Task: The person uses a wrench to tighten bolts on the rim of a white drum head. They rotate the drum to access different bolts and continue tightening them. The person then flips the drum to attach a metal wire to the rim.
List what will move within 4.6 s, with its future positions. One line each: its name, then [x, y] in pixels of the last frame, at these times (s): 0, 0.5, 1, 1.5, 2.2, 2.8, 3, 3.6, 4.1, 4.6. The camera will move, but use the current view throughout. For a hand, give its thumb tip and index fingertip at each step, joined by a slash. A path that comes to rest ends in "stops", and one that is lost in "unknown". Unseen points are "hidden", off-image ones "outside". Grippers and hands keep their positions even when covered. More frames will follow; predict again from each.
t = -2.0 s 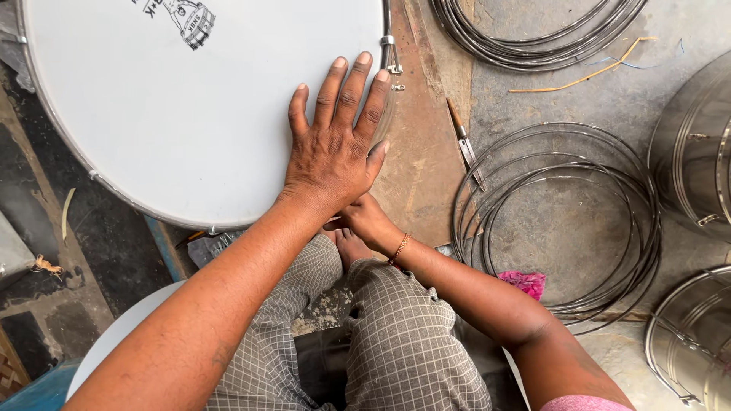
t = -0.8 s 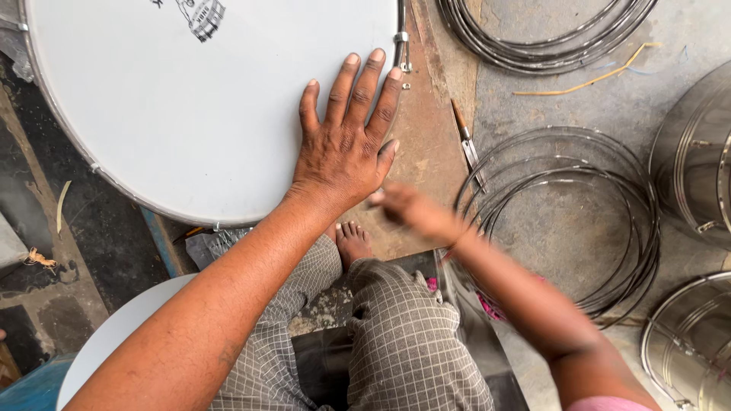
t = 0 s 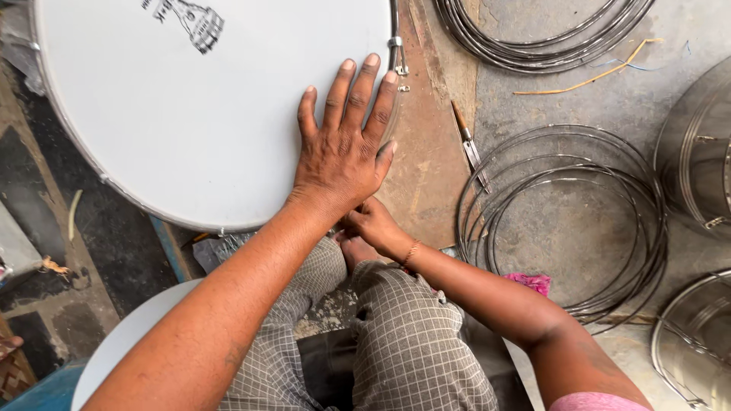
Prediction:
steel drum with white head: [214, 71] [208, 65] [206, 72] [211, 70] [208, 71] [207, 82] [206, 76] [248, 56] [240, 52] [178, 77]
metal wrench: [339, 228] [371, 201] [384, 211] [338, 233] [400, 184] [370, 204] [401, 171] [444, 181] [468, 38] [423, 163]
left hand: [391, 148]/[390, 80] [391, 144]/[388, 76] [386, 146]/[385, 79] [391, 144]/[391, 78] [387, 150]/[389, 80] [389, 145]/[386, 80] [396, 150]/[390, 79] [146, 76]/[54, 54] [164, 151]/[162, 150] [332, 133]/[303, 130]
right hand: [340, 209]/[333, 209] [373, 208]/[365, 207] [382, 231]/[379, 223] [338, 223]/[332, 212] [392, 197]/[388, 193] [368, 213]/[364, 211] [402, 177]/[391, 170] [415, 193]/[427, 188] [435, 47]/[440, 56] [411, 168]/[407, 164]

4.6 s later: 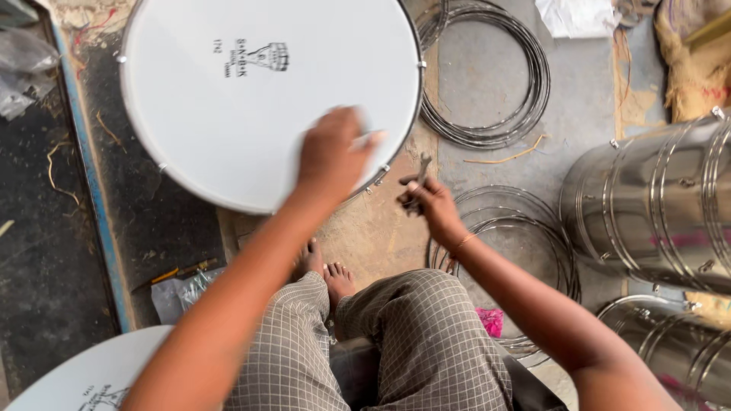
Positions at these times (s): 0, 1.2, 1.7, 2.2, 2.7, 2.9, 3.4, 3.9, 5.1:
steel drum with white head: [272, 82] [285, 81] [290, 80] [297, 82] stops
metal wrench: [419, 183] [393, 195] [378, 217] [387, 201] [411, 197] [369, 222] [401, 158] [371, 225] [353, 222]
left hand: [379, 137]/[355, 134] [439, 157]/[426, 105] [438, 155]/[423, 106] [435, 157]/[421, 107] [433, 157]/[421, 109] [431, 156]/[417, 108] [429, 158]/[417, 112] [427, 155]/[413, 113] [426, 152]/[414, 114]
right hand: [411, 186]/[405, 185] [377, 188]/[383, 186] [377, 226]/[368, 227] [391, 208]/[380, 206] [413, 210]/[413, 209] [366, 230]/[367, 222] [406, 173]/[388, 171] [370, 229]/[366, 220] [359, 211]/[361, 191]

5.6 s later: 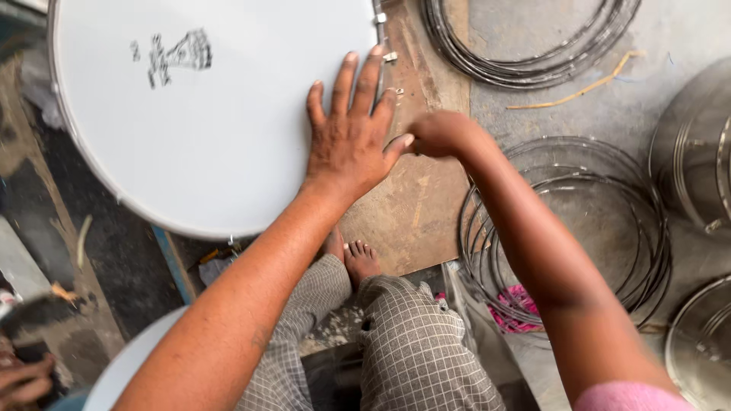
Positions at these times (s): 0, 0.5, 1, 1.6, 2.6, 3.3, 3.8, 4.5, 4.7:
steel drum with white head: [215, 87] [216, 79] [214, 81] [208, 84] [212, 79] [208, 68] [209, 76] [208, 76] [187, 70]
metal wrench: [411, 137] [338, 222] [343, 218] [399, 150] [392, 156] [367, 193] [395, 197] [404, 153] [421, 166]
right hand: [411, 148]/[413, 147] [342, 205]/[342, 191] [343, 193]/[339, 187] [398, 152]/[404, 157] [394, 158]/[400, 164] [362, 200]/[357, 188] [397, 213]/[396, 207] [404, 160]/[408, 162] [439, 170]/[439, 169]

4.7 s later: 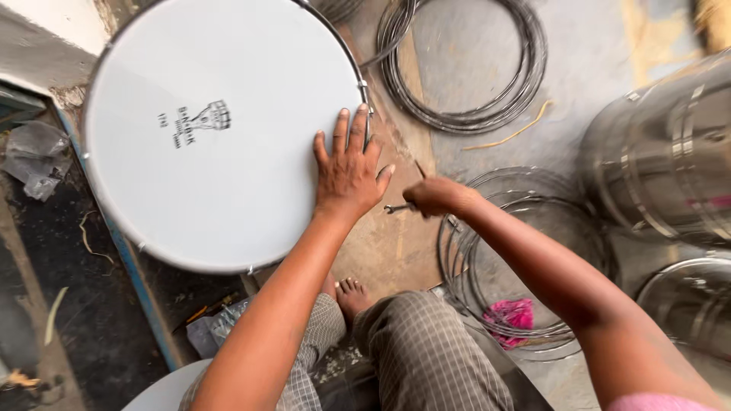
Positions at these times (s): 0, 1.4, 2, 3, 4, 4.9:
steel drum with white head: [226, 131] [273, 146] [239, 133] [240, 137] [247, 141] [246, 138]
metal wrench: [404, 207] [441, 118] [376, 251] [393, 230] [383, 241] [385, 235]
left hand: [391, 169]/[375, 141] [282, 241]/[272, 246] [405, 185]/[374, 128] [393, 179]/[372, 125] [378, 182]/[365, 129] [372, 178]/[362, 129]
right hand: [420, 208]/[420, 208] [430, 125]/[433, 122] [372, 245]/[369, 240] [393, 241]/[385, 228] [382, 252]/[380, 249] [394, 243]/[394, 243]

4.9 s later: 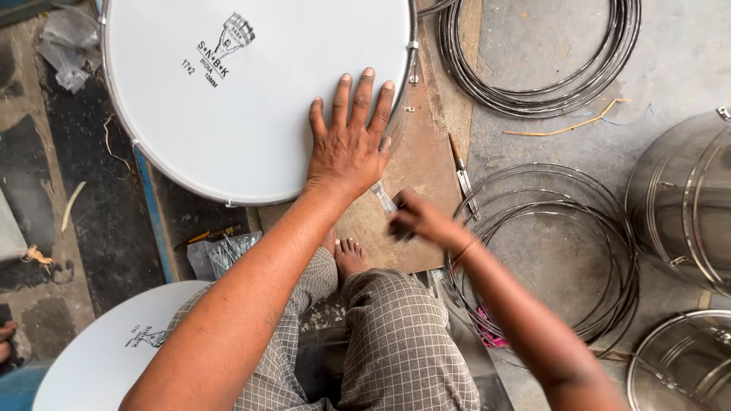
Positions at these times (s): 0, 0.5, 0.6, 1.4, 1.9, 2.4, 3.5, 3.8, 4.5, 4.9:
steel drum with white head: [258, 69] [257, 69] [261, 72] [253, 70] [248, 76] [250, 76] [253, 79] [250, 86] [283, 51] [297, 63]
metal wrench: [388, 203] [369, 198] [385, 183] [341, 221] [427, 187] [340, 223] [342, 223] [369, 207] [474, 213] [405, 199]
left hand: [388, 142]/[388, 85] [386, 143]/[386, 86] [386, 149]/[386, 93] [381, 143]/[381, 88] [380, 149]/[379, 88] [378, 144]/[380, 86] [381, 149]/[383, 89] [387, 147]/[384, 84] [224, 81]/[161, 67] [210, 102]/[204, 106]
right hand: [395, 213]/[395, 213] [363, 203]/[359, 191] [384, 188]/[380, 193] [335, 203]/[331, 200] [429, 198]/[425, 187] [332, 210]/[332, 200] [333, 206]/[334, 195] [365, 203]/[360, 204] [468, 223]/[465, 224] [398, 194]/[396, 183]

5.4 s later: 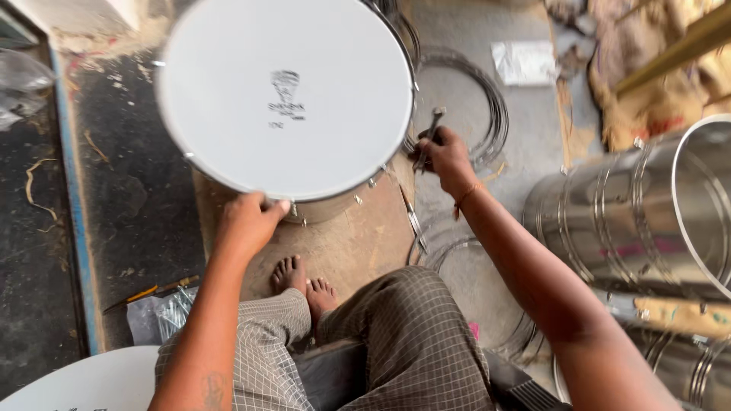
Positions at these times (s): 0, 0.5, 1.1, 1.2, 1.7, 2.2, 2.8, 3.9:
metal wrench: [431, 137] [365, 230] [374, 210] [375, 207] [382, 191] [341, 229] [382, 198] [358, 225]
left hand: [285, 203]/[268, 213] [420, 155]/[418, 93] [389, 147]/[409, 106] [392, 148]/[412, 107] [387, 148]/[408, 110] [387, 150]/[409, 109] [382, 153]/[404, 109] [386, 158]/[401, 111]
right hand: [423, 141]/[421, 138] [358, 211]/[353, 210] [336, 209]/[328, 209] [339, 211]/[332, 209] [375, 192]/[375, 197] [338, 210]/[332, 210] [381, 203]/[378, 202] [359, 226]/[359, 227]

